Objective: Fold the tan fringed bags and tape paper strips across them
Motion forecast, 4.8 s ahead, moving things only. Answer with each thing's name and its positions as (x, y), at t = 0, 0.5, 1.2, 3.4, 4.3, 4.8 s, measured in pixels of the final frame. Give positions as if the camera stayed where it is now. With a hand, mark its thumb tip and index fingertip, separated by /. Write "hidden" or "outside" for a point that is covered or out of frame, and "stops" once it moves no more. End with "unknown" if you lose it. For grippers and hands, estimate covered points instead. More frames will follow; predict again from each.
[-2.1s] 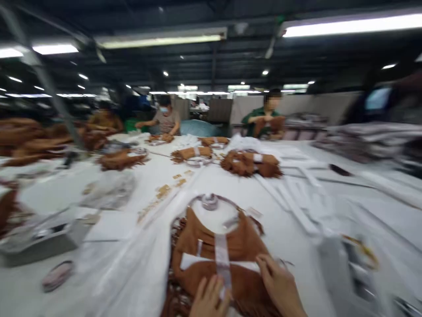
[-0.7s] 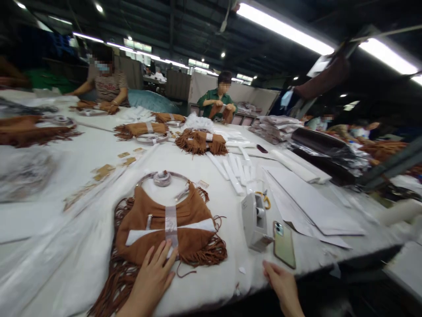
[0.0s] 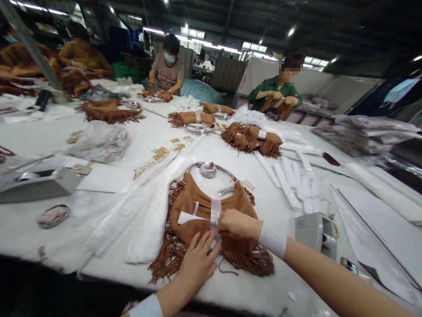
tan fringed bag with paper strip: (212, 218) (212, 218) (212, 218) (243, 183) (240, 194) (242, 184)
left hand: (218, 263)/(221, 242) (220, 259)/(220, 242) (222, 242)/(226, 238) (230, 143)/(226, 141) (229, 183)/(232, 185) (233, 179)/(235, 182)
right hand: (222, 230)/(223, 233) (215, 229)/(217, 226) (218, 227)/(221, 218) unknown

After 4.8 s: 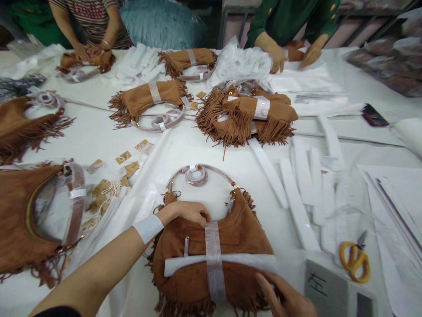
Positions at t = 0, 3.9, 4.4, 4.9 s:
tan fringed bag with paper strip: (212, 255) (200, 259) (204, 266) (208, 271)
left hand: (205, 227)/(209, 227) (81, 114)/(83, 103) unknown
right hand: (255, 279)/(252, 271) (234, 292)/(221, 285) unknown

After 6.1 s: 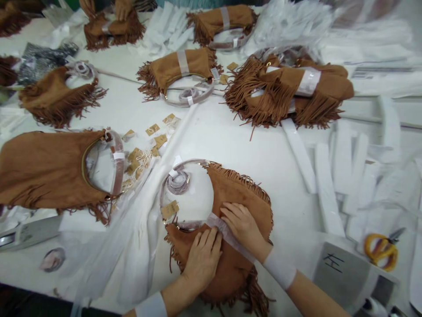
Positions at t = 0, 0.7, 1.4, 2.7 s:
tan fringed bag with paper strip: (223, 233) (220, 230) (218, 235) (228, 244)
left hand: (218, 251)/(222, 235) (216, 250)/(212, 228) (224, 247)/(224, 224) (225, 234)/(225, 230)
right hand: (225, 216)/(220, 211) (207, 207)/(202, 197) (266, 218)/(268, 200) (258, 251)/(248, 239)

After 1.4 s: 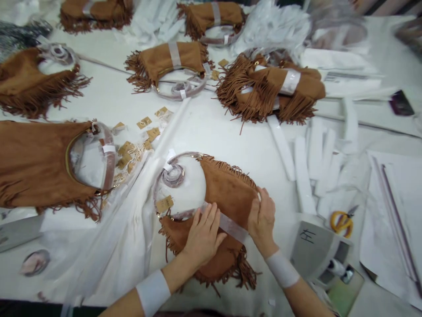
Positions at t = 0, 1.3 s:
tan fringed bag with paper strip: (214, 220) (223, 228)
left hand: (219, 231)/(219, 211) (221, 218)/(220, 216)
right hand: (256, 202)/(258, 186) (249, 231)/(240, 223)

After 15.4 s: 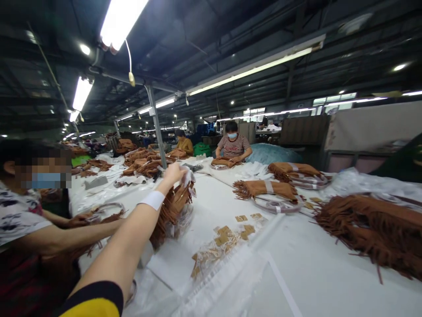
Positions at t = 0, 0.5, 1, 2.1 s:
tan fringed bag with coiled strap: (171, 210) outside hidden hidden
left hand: (187, 171)/(181, 172) (216, 99)/(185, 127) unknown

